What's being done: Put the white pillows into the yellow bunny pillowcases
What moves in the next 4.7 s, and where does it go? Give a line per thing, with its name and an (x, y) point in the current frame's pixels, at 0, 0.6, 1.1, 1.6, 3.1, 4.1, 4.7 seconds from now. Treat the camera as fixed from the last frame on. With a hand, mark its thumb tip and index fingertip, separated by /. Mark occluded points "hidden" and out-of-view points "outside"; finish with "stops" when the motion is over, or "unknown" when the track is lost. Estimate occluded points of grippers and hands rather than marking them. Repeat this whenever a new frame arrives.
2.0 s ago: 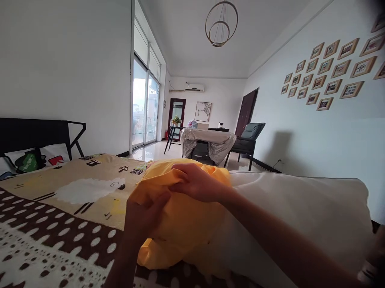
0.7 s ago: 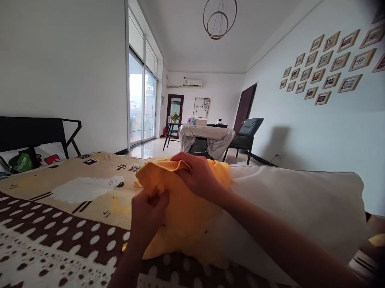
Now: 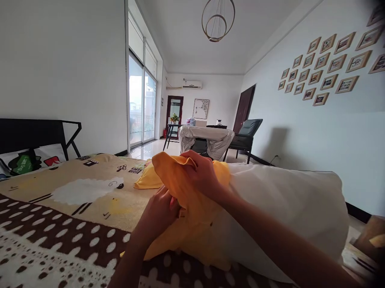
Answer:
yellow bunny pillowcase: (195, 218) (194, 215) (192, 214) (196, 219) (189, 216) (186, 221) (184, 221)
white pillow: (277, 216) (277, 217) (280, 218) (280, 219) (284, 220) stops
left hand: (175, 200)/(178, 205) (176, 192)/(175, 197) (175, 187)/(169, 193) (186, 205)/(181, 202) (168, 193)/(171, 196) (175, 193)/(170, 189) (168, 189)/(162, 184)
right hand: (187, 165)/(180, 163) (188, 157)/(190, 158) (188, 158)/(189, 160) (187, 165)/(187, 170) (190, 164)/(185, 167) (172, 180)/(174, 178) (170, 176)/(167, 174)

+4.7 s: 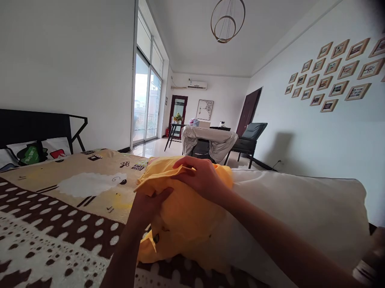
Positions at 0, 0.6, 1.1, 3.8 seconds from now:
yellow bunny pillowcase: (186, 218) (188, 220) (185, 216) (197, 205)
white pillow: (284, 222) (287, 222) (287, 224) (346, 256)
left hand: (172, 186)/(166, 181) (170, 186)/(163, 185) (165, 178)/(163, 179) (147, 157)/(141, 157)
right hand: (175, 174)/(172, 172) (177, 178)/(171, 181) (191, 176)/(194, 175) (254, 173)/(255, 180)

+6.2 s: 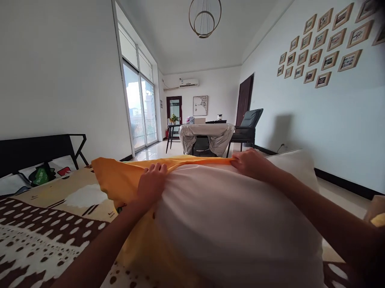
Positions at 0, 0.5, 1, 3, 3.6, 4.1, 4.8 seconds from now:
yellow bunny pillowcase: (129, 192) (142, 187) (153, 187) (159, 218) (172, 209) (175, 217) (171, 222)
white pillow: (235, 220) (230, 211) (235, 211) (241, 223) (242, 218) (243, 214) (242, 224)
left hand: (158, 176)/(165, 171) (176, 167)/(179, 168) (199, 178)/(197, 181) unknown
right hand: (230, 161)/(234, 164) (189, 201)/(186, 185) (185, 190)/(183, 188) (202, 262)/(199, 238) unknown

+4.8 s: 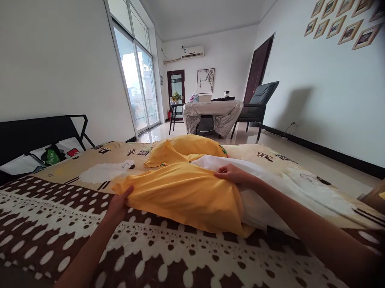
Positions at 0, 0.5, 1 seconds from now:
yellow bunny pillowcase: (183, 194) (186, 185) (189, 190)
white pillow: (256, 196) (252, 193) (245, 193)
left hand: (135, 188)/(134, 186) (153, 192)/(150, 188) (146, 202)/(150, 199)
right hand: (213, 175)/(221, 179) (167, 190)/(165, 196) (156, 201)/(156, 203)

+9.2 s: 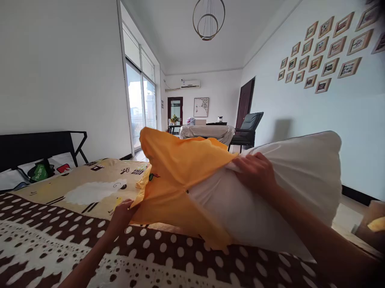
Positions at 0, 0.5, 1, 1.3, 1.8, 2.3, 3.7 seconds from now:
yellow bunny pillowcase: (176, 182) (183, 196) (187, 201) (188, 203) (192, 200) (188, 199) (186, 202)
white pillow: (268, 196) (273, 208) (275, 218) (287, 224) (282, 222) (274, 219) (287, 205)
left hand: (139, 205)/(137, 213) (148, 214)/(151, 204) (160, 189)/(160, 193) (153, 195)/(151, 203) (152, 183)/(152, 188) (145, 175)/(138, 191) (154, 197)/(150, 197)
right hand: (239, 165)/(235, 167) (231, 200)/(238, 194) (227, 189)/(242, 192) (207, 164)/(206, 165) (223, 152)/(225, 158) (213, 152)/(215, 159) (172, 161)/(184, 167)

